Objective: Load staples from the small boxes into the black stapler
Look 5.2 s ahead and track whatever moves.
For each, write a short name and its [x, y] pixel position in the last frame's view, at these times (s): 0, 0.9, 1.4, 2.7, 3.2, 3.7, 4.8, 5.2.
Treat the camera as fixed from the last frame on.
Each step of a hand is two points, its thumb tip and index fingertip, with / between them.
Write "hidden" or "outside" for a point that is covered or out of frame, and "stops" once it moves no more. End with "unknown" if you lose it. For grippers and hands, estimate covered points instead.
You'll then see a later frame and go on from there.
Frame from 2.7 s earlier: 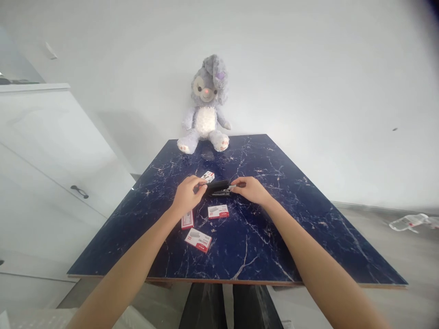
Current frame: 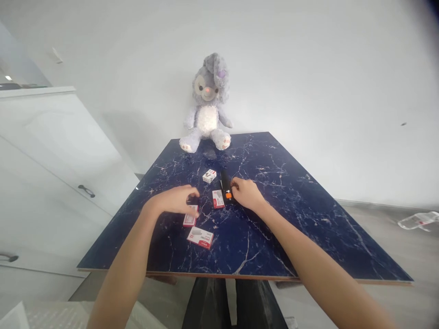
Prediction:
red and white staple box: [200, 238] [200, 238] [200, 238] [218, 195] stops
red and white staple box: [191, 216] [216, 196] [219, 203] stops
left hand: [197, 213]/[199, 198] [220, 208]/[222, 182] [218, 202]/[221, 181] [220, 208]/[221, 182] [220, 209]/[219, 179] [220, 207]/[217, 178] [205, 182]/[210, 178] [207, 183]/[210, 175]

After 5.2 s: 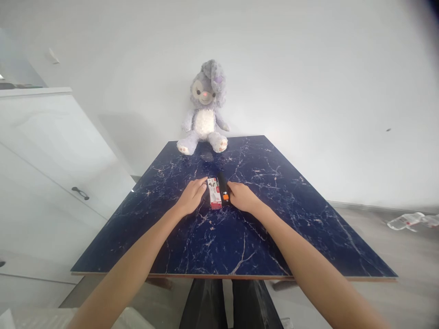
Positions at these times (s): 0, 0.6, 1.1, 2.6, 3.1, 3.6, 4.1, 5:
black stapler with orange tab: [224, 189] [223, 189] [224, 190] [264, 164] [279, 160] [281, 170] stops
small white staple box: [212, 184] [213, 185] [213, 185] [252, 166] [266, 164] stops
red and white staple box: [215, 196] [215, 197] [215, 198] [257, 173] [265, 173] [273, 172] stops
red and white staple box: [216, 205] [216, 206] [215, 206] hidden hidden [273, 179] stops
red and white staple box: [216, 208] [216, 208] [215, 209] hidden hidden [273, 182] stops
left hand: [205, 186]/[208, 178] [215, 213]/[210, 178] [217, 210]/[214, 181] [259, 183]/[253, 165] [241, 171]/[239, 167] [214, 172]/[211, 181] [215, 173]/[211, 183] [215, 176]/[212, 183]
right hand: [230, 192]/[227, 194] [229, 191]/[228, 194] [230, 192]/[227, 193] [264, 165]/[270, 167] [281, 163]/[287, 154] [235, 173]/[239, 178] [240, 174]/[242, 178] [243, 173]/[243, 176]

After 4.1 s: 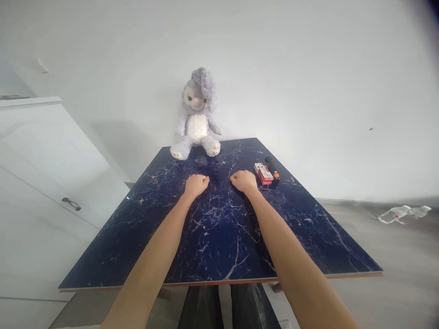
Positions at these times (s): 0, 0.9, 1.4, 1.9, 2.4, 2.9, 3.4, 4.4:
right hand: [234, 176]/[235, 180] [236, 175]/[237, 178] [237, 175]/[238, 180] [235, 175]/[238, 181] [232, 175]/[236, 181] [231, 176]/[235, 181] [230, 177]/[235, 182] [270, 164]/[271, 170]

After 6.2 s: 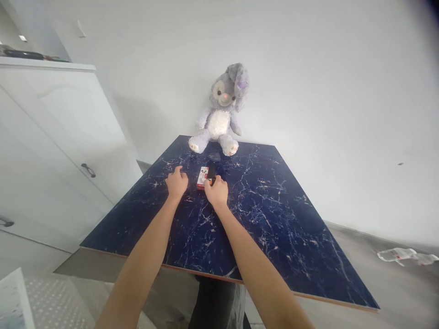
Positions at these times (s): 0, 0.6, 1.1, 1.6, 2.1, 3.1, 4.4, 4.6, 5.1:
black stapler with orange tab: [211, 173] [193, 178] [190, 178] [194, 180] [202, 177] stops
small white staple box: [204, 171] [191, 170] stops
red and white staple box: [202, 180] [182, 177] [179, 176] [177, 175] [177, 176] [167, 168] [200, 183] [202, 184] [208, 183]
red and white staple box: [200, 186] hidden hidden hidden hidden [177, 179] stops
red and white staple box: [200, 189] hidden hidden hidden hidden [178, 182] stops
left hand: [182, 173]/[182, 166] [164, 174]/[169, 170] [169, 177]/[173, 173] [177, 178]/[177, 170] [181, 180]/[177, 169] [164, 171]/[164, 165] [195, 183]/[195, 179] [198, 184]/[197, 180] [200, 185]/[202, 180]
right hand: [209, 180]/[213, 179] [191, 194]/[193, 175] [194, 186]/[201, 164] [202, 180]/[204, 170] [217, 179]/[219, 167] [220, 173]/[220, 172] [215, 184]/[211, 181] [216, 182]/[214, 183] [221, 180]/[220, 178]

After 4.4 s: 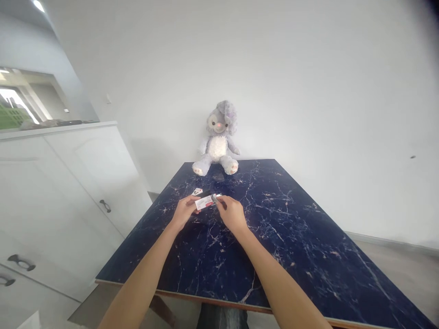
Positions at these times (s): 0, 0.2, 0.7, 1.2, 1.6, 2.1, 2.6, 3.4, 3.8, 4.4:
black stapler with orange tab: [208, 194] [208, 194] [208, 194] [208, 194] [206, 201] [201, 200] stops
red and white staple box: [204, 203] [206, 203] [211, 202] [212, 203] [183, 192] hidden hidden [168, 200] hidden hidden
left hand: [201, 203]/[200, 200] [203, 204]/[203, 201] [205, 205]/[206, 200] [204, 204]/[207, 201] [177, 194]/[178, 189] [187, 202]/[189, 192] [191, 203]/[192, 193] [165, 198]/[166, 196] [177, 197]/[178, 198] [197, 208]/[197, 198]
right hand: [219, 202]/[215, 199] [219, 199]/[218, 201] [223, 197]/[223, 196] [220, 201]/[218, 199] [219, 203]/[220, 199] [205, 202]/[220, 186] [210, 206]/[212, 187] [211, 206]/[209, 202] [211, 205]/[210, 201] [219, 193]/[217, 190]

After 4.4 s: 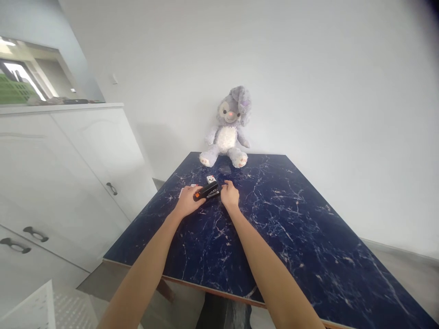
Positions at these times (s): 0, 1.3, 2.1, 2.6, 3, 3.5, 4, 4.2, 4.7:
black stapler with orange tab: [208, 192] [211, 192] [210, 191] [209, 194] [206, 196] [213, 201] [259, 225] [257, 223] [248, 201]
small white staple box: [211, 179] [211, 179] [211, 179] [211, 179] [211, 179] [203, 192] [239, 219] [244, 213] [228, 205]
left hand: [203, 200]/[203, 190] [204, 200]/[203, 192] [202, 196]/[203, 191] [191, 192]/[187, 187] [197, 188]/[195, 178] [207, 204]/[209, 197] [236, 227]/[235, 222] [238, 212]/[239, 210] [227, 207]/[227, 201]
right hand: [226, 187]/[224, 183] [219, 199]/[220, 184] [218, 199]/[220, 182] [219, 199]/[225, 179] [203, 211]/[203, 188] [209, 209]/[209, 190] [253, 244]/[252, 213] [253, 241]/[256, 210] [242, 210]/[249, 187]

